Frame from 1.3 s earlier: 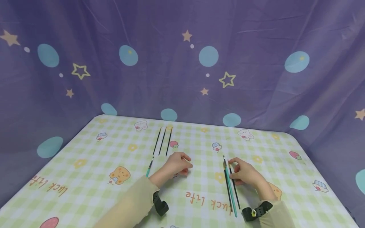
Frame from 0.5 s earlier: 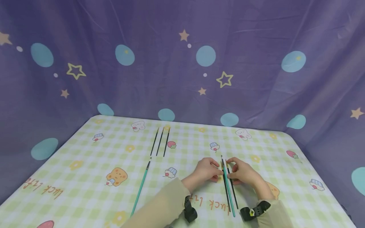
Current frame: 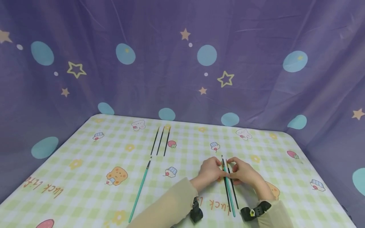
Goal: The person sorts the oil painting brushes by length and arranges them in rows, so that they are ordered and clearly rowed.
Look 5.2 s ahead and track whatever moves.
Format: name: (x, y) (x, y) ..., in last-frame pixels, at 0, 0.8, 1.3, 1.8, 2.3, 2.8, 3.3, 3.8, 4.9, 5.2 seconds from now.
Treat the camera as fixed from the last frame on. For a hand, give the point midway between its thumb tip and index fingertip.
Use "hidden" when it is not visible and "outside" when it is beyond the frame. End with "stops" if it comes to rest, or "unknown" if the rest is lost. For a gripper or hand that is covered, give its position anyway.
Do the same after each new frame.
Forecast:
thin black paintbrush: (226, 186) (224, 186) (221, 182) (218, 181) (211, 176) (198, 164) (183, 151) (176, 145) (172, 143) (173, 144)
left hand: (221, 170) (219, 171) (217, 170) (217, 171) (211, 164) (197, 152) (181, 138) (174, 134) (170, 134) (170, 135)

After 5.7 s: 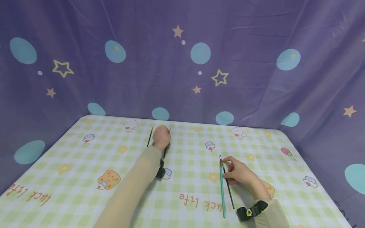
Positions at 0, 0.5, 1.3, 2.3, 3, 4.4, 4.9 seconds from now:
long teal paintbrush: (222, 187) (222, 187) (222, 187) (222, 187) (219, 185) (204, 186) (191, 190)
left hand: (165, 135) (176, 144) (209, 172) (218, 179) (216, 179) (203, 178) (190, 180)

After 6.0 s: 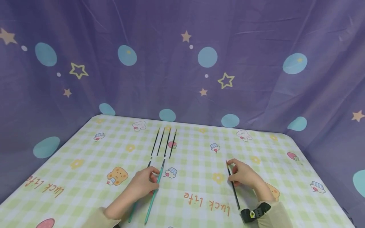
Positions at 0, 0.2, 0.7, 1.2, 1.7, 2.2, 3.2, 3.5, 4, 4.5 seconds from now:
thin black paintbrush: (233, 185) (233, 184) (232, 184) (233, 184) (221, 174) (205, 163) (186, 149) (183, 146) (179, 143) hidden
right hand: (223, 171) (223, 171) (223, 171) (223, 170) (214, 162) (199, 151) (183, 140) (179, 138) (177, 137) unknown

